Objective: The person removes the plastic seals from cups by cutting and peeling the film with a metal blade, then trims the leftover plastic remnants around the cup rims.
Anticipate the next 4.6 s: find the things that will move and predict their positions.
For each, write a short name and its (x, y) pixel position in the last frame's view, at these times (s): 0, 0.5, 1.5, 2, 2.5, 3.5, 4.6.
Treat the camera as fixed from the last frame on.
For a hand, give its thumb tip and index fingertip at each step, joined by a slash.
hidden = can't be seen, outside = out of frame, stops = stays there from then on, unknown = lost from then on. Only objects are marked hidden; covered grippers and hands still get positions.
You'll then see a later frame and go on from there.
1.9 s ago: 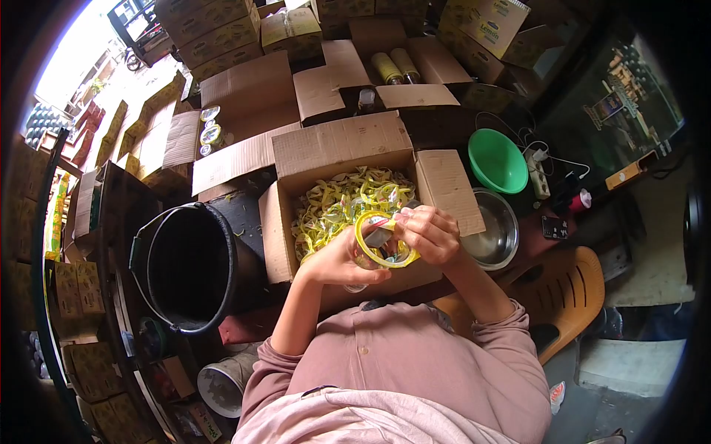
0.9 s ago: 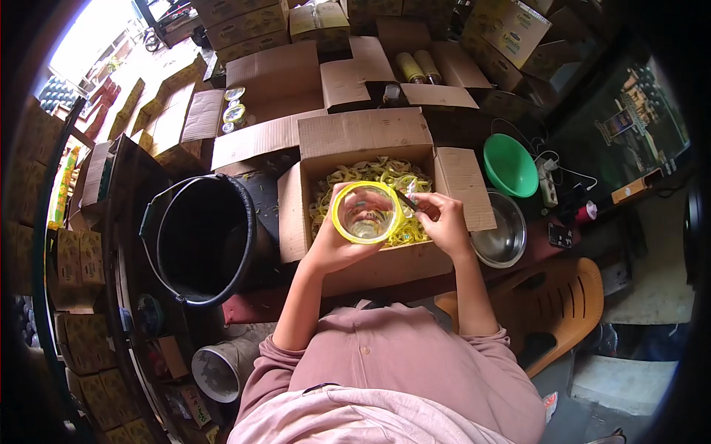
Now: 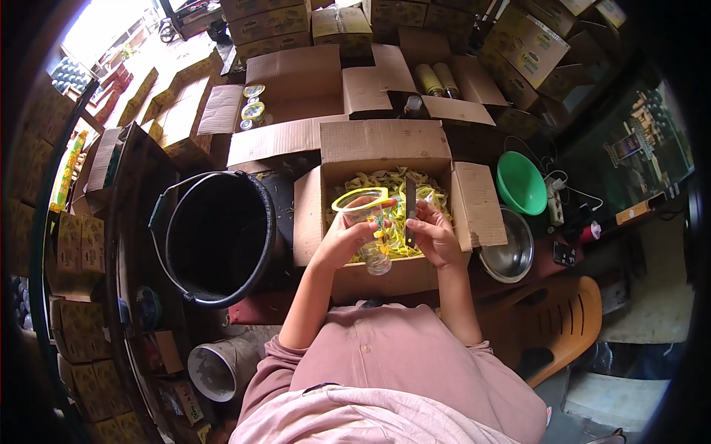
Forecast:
clear plastic cup with yellow rim: (369, 228) (371, 231) (362, 209) (366, 212) (377, 224) (372, 217) (375, 223)
left hand: (373, 224)/(379, 195) (377, 231)/(384, 205) (383, 228)/(357, 192) (387, 231)/(361, 194) (392, 250)/(370, 202) (385, 242)/(366, 199) (385, 253)/(371, 198)

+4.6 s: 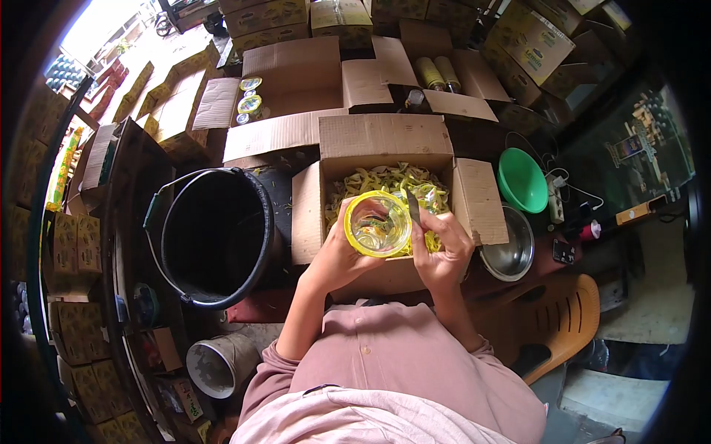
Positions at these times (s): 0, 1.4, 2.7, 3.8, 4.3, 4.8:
clear plastic cup with yellow rim: (378, 225) (373, 216) (387, 232) (386, 237) (383, 221) (383, 218)
left hand: (388, 256)/(374, 199) (392, 242)/(371, 196) (395, 260)/(392, 208) (399, 265)/(387, 211) (396, 247)/(379, 195) (399, 243)/(373, 196)
right hand: (416, 224)/(416, 206) (410, 230)/(413, 213) (418, 224)/(420, 205) (417, 230)/(417, 210) (416, 232)/(422, 217) (414, 234)/(422, 225)

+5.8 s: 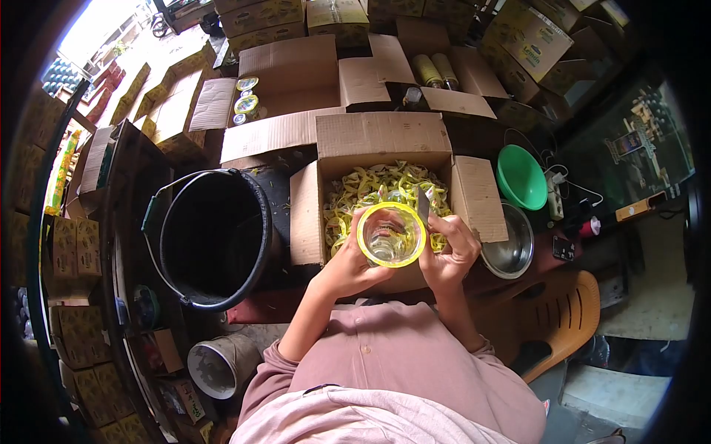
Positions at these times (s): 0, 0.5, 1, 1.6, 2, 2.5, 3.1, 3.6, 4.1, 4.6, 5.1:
clear plastic cup with yellow rim: (391, 235) (380, 227) (383, 231) (389, 236) (389, 225) (385, 221) (386, 214) stops
flat metal blade: (422, 209) (420, 211) (415, 213) (417, 211) (430, 206) (427, 217) (424, 215) (422, 212) (422, 206) (425, 194) (420, 207)
left hand: (394, 264)/(384, 208) (402, 254)/(385, 202) (398, 263)/(387, 206) (397, 267)/(394, 209) (399, 251)/(387, 196) (399, 246)/(384, 192) (399, 239)/(379, 188) (396, 232)/(373, 186) (399, 232)/(372, 188) (391, 235)/(371, 188) (392, 238)/(371, 189)
right hand: (422, 229)/(426, 214) (417, 230)/(423, 216) (419, 231)/(421, 215) (423, 231)/(424, 213) (428, 225)/(434, 214) (421, 235)/(429, 223) (416, 231)/(427, 221) (416, 227)/(425, 214) (416, 220)/(423, 210) (420, 212)/(428, 202) (416, 221)/(423, 212)

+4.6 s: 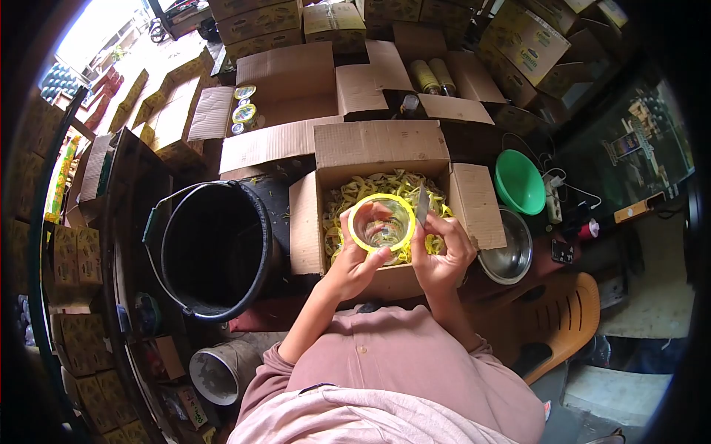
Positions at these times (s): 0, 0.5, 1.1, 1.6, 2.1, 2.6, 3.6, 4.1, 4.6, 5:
clear plastic cup with yellow rim: (382, 225) (382, 226) (387, 236) (386, 236) (379, 240) (378, 237) (386, 246) (379, 241) (382, 242) (386, 245)
flat metal blade: (422, 209) (418, 221) (423, 215) (419, 228) (421, 225) (415, 233) (423, 223) (418, 234) (416, 235) (427, 228)
left hand: (389, 249)/(369, 203) (390, 252)/(369, 204) (388, 256)/(378, 209) (387, 254)/(379, 211) (402, 266)/(381, 213) (402, 261)/(378, 214) (402, 272)/(388, 219) (398, 265)/(381, 213) (397, 267)/(380, 218) (401, 271)/(389, 219)
right hand: (417, 227)/(426, 216) (414, 235)/(420, 227) (419, 234)/(427, 222) (416, 244)/(423, 234) (419, 244)/(424, 235) (415, 250)/(419, 236) (419, 240)/(425, 227) (413, 250)/(421, 241) (414, 250)/(420, 240) (420, 246)/(427, 235)

